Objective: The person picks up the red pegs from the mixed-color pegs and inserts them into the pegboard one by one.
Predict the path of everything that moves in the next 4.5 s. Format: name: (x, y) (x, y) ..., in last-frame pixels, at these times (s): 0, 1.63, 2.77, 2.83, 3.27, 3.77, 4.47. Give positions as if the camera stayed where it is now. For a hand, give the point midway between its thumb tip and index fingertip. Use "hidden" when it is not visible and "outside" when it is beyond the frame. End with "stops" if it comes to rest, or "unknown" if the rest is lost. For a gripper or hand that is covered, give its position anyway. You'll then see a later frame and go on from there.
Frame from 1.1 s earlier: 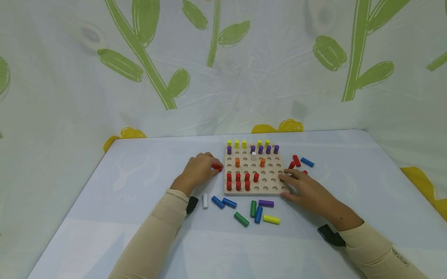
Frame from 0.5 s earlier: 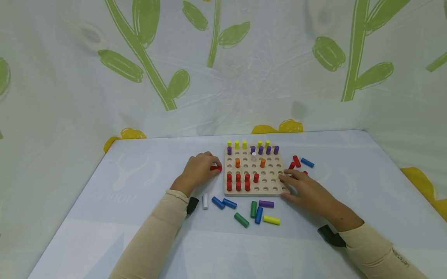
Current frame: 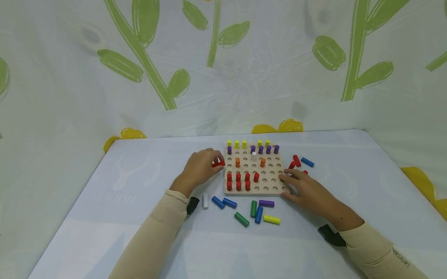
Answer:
red cylindrical peg: (219, 164) (246, 173) (256, 184) stops
left hand: (222, 166) (246, 176) (256, 189) (257, 189) (256, 191) (256, 191) (257, 188)

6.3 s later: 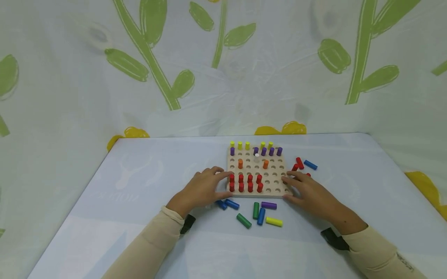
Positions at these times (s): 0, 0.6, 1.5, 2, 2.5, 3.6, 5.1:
red cylindrical peg: (295, 167) (295, 167) (294, 170) (294, 170) (294, 170) (285, 168) (271, 179)
right hand: (282, 190) (294, 171) (294, 168) (295, 168) (293, 170) (285, 168) (270, 182)

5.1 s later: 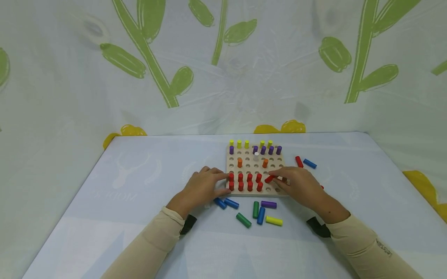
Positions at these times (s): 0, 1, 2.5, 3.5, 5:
red cylindrical peg: (299, 162) (299, 162) (299, 159) (299, 157) (287, 170)
right hand: (270, 181) (267, 181) (295, 163) (295, 162) (283, 171)

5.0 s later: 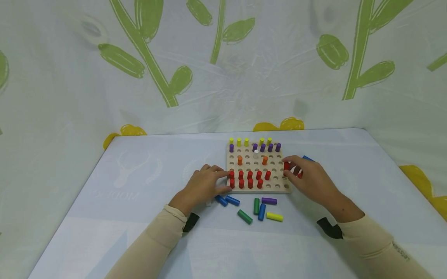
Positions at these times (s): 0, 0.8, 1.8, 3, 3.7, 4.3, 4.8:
red cylindrical peg: (286, 167) (277, 175) (272, 182) stops
right hand: (283, 169) (274, 175) (270, 186) (267, 187) (268, 185) (289, 170) (301, 167)

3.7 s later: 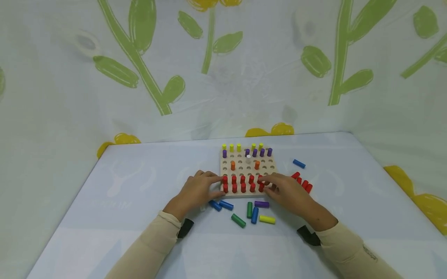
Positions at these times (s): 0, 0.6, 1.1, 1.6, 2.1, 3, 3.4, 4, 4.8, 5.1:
red cylindrical peg: (295, 176) (295, 176) (295, 176) (295, 176) (294, 175) (290, 173) (290, 175) (288, 175) (276, 176) (274, 176)
right hand: (260, 188) (280, 173) (291, 170) (293, 174) (293, 178) (288, 176) (287, 176) (285, 176) (275, 177) (273, 180)

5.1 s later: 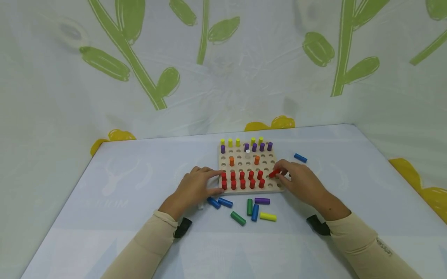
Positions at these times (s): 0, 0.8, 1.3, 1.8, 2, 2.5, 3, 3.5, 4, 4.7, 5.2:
right hand: (274, 176) (272, 178) (271, 177) (270, 176) (269, 176) (277, 171) (294, 170) (298, 175) (297, 179) (292, 179) (289, 179)

